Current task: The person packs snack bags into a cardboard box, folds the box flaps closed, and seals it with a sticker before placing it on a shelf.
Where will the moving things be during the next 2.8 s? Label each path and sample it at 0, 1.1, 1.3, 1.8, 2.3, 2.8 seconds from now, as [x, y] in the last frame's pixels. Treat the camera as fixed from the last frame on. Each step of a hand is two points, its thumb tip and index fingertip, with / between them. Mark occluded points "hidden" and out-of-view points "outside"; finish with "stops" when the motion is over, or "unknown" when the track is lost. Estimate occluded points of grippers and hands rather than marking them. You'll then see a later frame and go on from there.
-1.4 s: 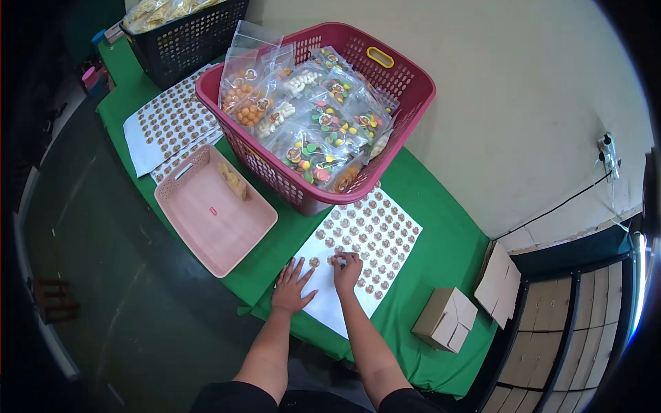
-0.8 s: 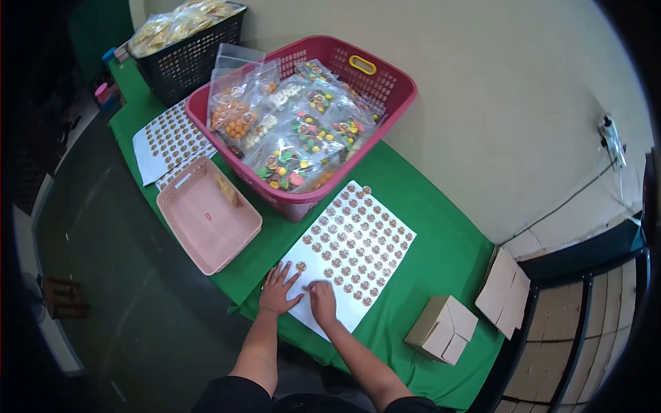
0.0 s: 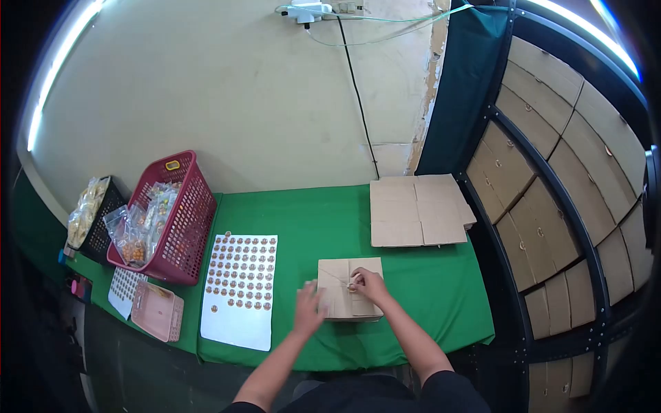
small folded cardboard box: [349, 289] [349, 289] [349, 289] [353, 291] [382, 360] outside
small round sticker: [352, 286] [354, 285] [355, 285] [353, 290] [384, 363] outside
left hand: [328, 305]/[323, 287] [353, 311]/[351, 293] [354, 311]/[352, 293] [331, 291]/[326, 277] [358, 353]/[365, 341] outside
right hand: [353, 285]/[355, 278] [357, 282]/[357, 279] [358, 287]/[357, 281] [370, 291]/[390, 285] [400, 381]/[411, 374] outside

